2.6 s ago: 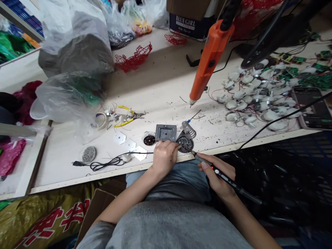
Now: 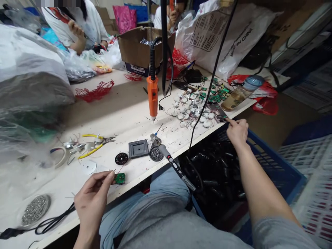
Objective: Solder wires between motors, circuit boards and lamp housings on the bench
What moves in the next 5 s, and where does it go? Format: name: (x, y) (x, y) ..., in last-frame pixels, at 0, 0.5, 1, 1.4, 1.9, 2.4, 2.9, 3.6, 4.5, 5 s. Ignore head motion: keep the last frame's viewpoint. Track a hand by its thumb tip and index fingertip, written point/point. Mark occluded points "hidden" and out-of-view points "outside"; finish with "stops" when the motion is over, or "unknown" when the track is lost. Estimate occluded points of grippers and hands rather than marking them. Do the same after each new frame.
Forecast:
soldering iron: (174, 165) (174, 165) (174, 165) (174, 165) (174, 165) (174, 165) (174, 165) (174, 165) (174, 157) (178, 157)
small green circuit board with wires: (120, 178) (124, 177) (121, 180) (117, 182) (102, 196) (117, 194) (118, 194) (120, 195) (121, 195) (122, 194)
round black disc component: (121, 158) (121, 158) (121, 158) (121, 158) (117, 164) stops
left hand: (115, 171)/(109, 171) (121, 170)/(118, 171) (119, 168)/(118, 173) (107, 167)/(105, 172) (96, 171)/(96, 177) (115, 177)/(114, 178) (117, 179)/(116, 180) (119, 179)/(116, 179) (121, 176)/(117, 177) (122, 175)/(116, 176)

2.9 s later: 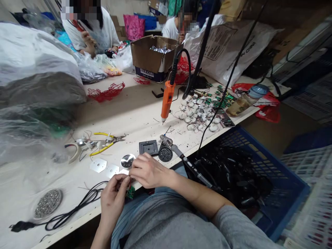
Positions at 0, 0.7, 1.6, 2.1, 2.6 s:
right hand: (131, 175)/(133, 174) (131, 173)/(133, 173) (173, 149)/(176, 142) (171, 145)/(176, 140) (173, 145)/(176, 146)

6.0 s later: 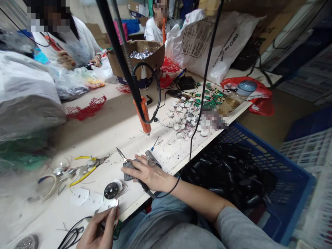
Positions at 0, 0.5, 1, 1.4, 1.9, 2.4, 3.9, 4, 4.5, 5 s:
soldering iron: (139, 177) (132, 171) (137, 191) (131, 216) (129, 216) (122, 198) (141, 211) (148, 220) (154, 230) (147, 226)
small green circuit board with wires: hidden (117, 229) (118, 228) hidden hidden hidden (127, 224) stops
black rectangular plastic housing: (131, 170) (127, 164) (131, 163) stops
soldering iron stand with coil holder: (153, 160) (154, 162) (156, 168) stops
right hand: (135, 175)/(121, 168) (131, 167)/(117, 162) (126, 187)/(119, 177) (124, 212)/(111, 213) (123, 204)/(110, 208) (119, 194)/(104, 192) (134, 205)/(116, 198) (140, 212)/(122, 204) (143, 221)/(128, 221) (135, 219)/(126, 218)

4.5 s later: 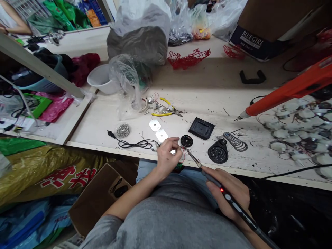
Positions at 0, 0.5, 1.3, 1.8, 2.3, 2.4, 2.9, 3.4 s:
soldering iron: (226, 196) (216, 186) (214, 184) (230, 197) (307, 205) (290, 192) (284, 185) (250, 159)
left hand: (177, 148)/(179, 150) (177, 148)/(179, 151) (178, 149)/(179, 151) (177, 148)/(179, 151) (179, 147)/(180, 149) (179, 148)/(180, 146) (170, 147)/(170, 142) (141, 149)/(141, 142)
right hand: (209, 179)/(201, 168) (200, 171)/(195, 164) (197, 168)/(193, 162) (214, 181)/(208, 171) (270, 169)/(265, 163) (260, 160)/(255, 157) (254, 155)/(251, 153) (219, 160)/(234, 162)

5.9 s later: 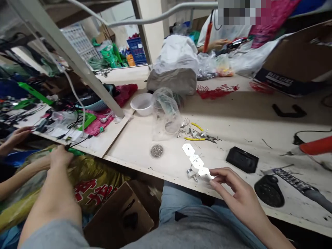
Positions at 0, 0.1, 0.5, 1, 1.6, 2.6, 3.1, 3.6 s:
soldering iron stand with coil holder: (270, 190) (270, 190) (270, 190) (270, 190) (277, 190) outside stops
right hand: (212, 178)/(210, 174) (216, 180)/(214, 176) (247, 226)/(249, 242) outside (269, 195)/(290, 194) outside outside outside

